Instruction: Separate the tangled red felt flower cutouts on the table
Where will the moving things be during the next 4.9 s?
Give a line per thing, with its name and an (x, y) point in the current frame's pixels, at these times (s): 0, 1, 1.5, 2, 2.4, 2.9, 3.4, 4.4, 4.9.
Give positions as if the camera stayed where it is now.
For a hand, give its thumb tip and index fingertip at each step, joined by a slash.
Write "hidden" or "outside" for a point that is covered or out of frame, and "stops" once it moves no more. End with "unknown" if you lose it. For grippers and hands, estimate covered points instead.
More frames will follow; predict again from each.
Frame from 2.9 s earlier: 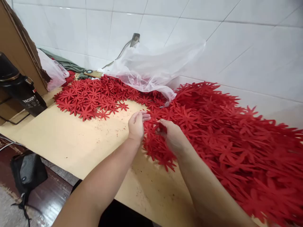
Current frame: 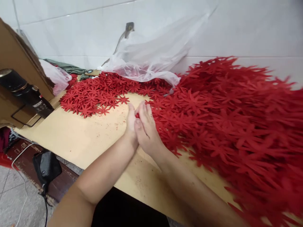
bunch of red felt flower cutouts: hidden hidden hidden hidden (166, 120) (171, 116) (172, 118) (165, 117) (171, 116)
left hand: (132, 105)/(148, 100) (150, 108)/(157, 111) (152, 111)/(159, 110) (155, 112)/(159, 111) (167, 118)/(168, 119) (173, 117)/(171, 117) (174, 113)/(174, 114) (157, 117)/(156, 109) (177, 120)/(167, 116)
right hand: (137, 121)/(139, 104) (187, 106)/(182, 109) outside outside (168, 122)/(169, 115) (174, 113)/(184, 125) (167, 119)/(170, 119) (176, 111)/(173, 126) (173, 113)/(175, 119)

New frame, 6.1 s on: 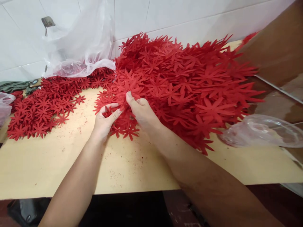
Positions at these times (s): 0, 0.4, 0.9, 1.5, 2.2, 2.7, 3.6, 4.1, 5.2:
bunch of red felt flower cutouts: (121, 104) (117, 104) (116, 103) (116, 104) (122, 106) (119, 105) (116, 105) (118, 104) (115, 107)
left hand: (124, 109)/(117, 107) (117, 107)/(114, 108) (118, 106)/(115, 107) (123, 106)/(115, 114) (119, 107)/(112, 112) (118, 106)/(112, 110) (116, 105)/(113, 109) (112, 102)/(112, 106) (116, 106)/(111, 106)

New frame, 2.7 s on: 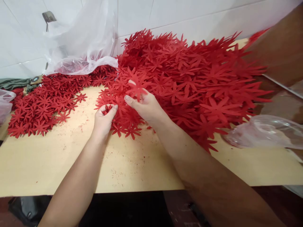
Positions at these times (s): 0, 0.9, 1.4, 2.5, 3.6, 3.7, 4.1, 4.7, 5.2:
left hand: (121, 104)/(115, 108) (118, 103)/(115, 107) (115, 100)/(114, 104) (118, 104)/(113, 105) (117, 105)/(113, 104) (118, 105)/(113, 104) (119, 107)/(113, 104) (122, 106)/(116, 104) (121, 106)/(116, 105)
right hand: (122, 97)/(122, 91) (119, 100)/(132, 110) (126, 102)/(128, 95) (116, 110)/(119, 107) (135, 87)/(138, 94) (132, 88)/(137, 96) (129, 96)/(129, 96) (117, 105)/(126, 107) (123, 96)/(132, 108)

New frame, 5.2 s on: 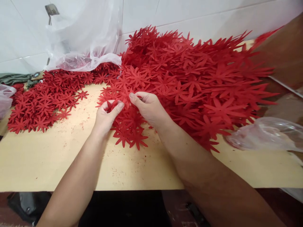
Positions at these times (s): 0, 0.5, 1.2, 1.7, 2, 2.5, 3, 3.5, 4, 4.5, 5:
bunch of red felt flower cutouts: (123, 101) (125, 103) (115, 105) (117, 104) (119, 103) (113, 104) (113, 104) (119, 102) (117, 102) (120, 102) (123, 106)
left hand: (124, 103)/(119, 103) (120, 103)/(114, 105) (117, 107)/(115, 96) (117, 105)/(115, 96) (108, 102)/(112, 96) (102, 101)/(108, 95) (99, 98)/(105, 96) (123, 103)/(119, 102) (111, 102)/(107, 102) (111, 101)/(108, 102) (126, 108)/(121, 107)
right hand: (127, 93)/(135, 106) (138, 88)/(143, 96) (116, 107)/(118, 102) (118, 104)/(124, 107) (129, 99)/(134, 104) (118, 106)/(122, 99) (119, 107)/(124, 111) (121, 99)/(136, 109) (124, 105)/(127, 105) (129, 90)/(143, 105) (128, 94)/(130, 108)

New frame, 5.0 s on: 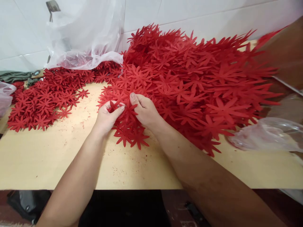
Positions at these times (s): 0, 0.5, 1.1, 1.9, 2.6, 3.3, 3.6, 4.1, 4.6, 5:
bunch of red felt flower cutouts: (124, 105) (118, 101) (122, 99) (121, 103) (121, 98) (120, 99) (119, 100) (118, 103) (119, 102) (120, 99)
left hand: (127, 107)/(122, 106) (117, 101)/(113, 101) (123, 99)/(119, 101) (127, 104)/(122, 105) (116, 101)/(113, 99) (116, 100)/(112, 102) (117, 103)/(114, 102) (119, 104)/(116, 101) (116, 101)/(116, 103) (122, 99)/(117, 100)
right hand: (130, 92)/(131, 107) (127, 98)/(127, 92) (125, 95)/(138, 108) (122, 98)/(132, 110) (121, 101)/(128, 103) (131, 101)/(129, 99) (126, 105)/(125, 92) (117, 108)/(118, 108) (119, 106)/(122, 106) (120, 99)/(132, 109)

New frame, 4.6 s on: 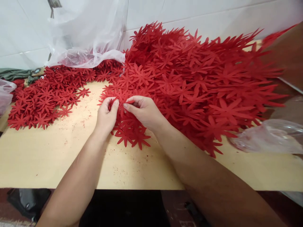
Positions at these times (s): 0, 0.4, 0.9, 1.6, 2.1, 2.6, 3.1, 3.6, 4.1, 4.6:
left hand: (118, 100)/(118, 102) (123, 99)/(119, 99) (118, 99)/(115, 102) (120, 101)/(122, 101) (131, 105)/(127, 106) (125, 101)/(124, 108) (118, 100)/(118, 102) (115, 102)/(117, 99) (117, 95)/(115, 102) (117, 98)/(114, 100)
right hand: (120, 106)/(124, 106) (122, 99)/(134, 108) (127, 97)/(137, 105) (121, 103)/(121, 101) (123, 101)/(125, 103) (128, 95)/(131, 96) (131, 94)/(137, 98) (130, 94)/(138, 98) (132, 88)/(141, 103) (126, 100)/(132, 110)

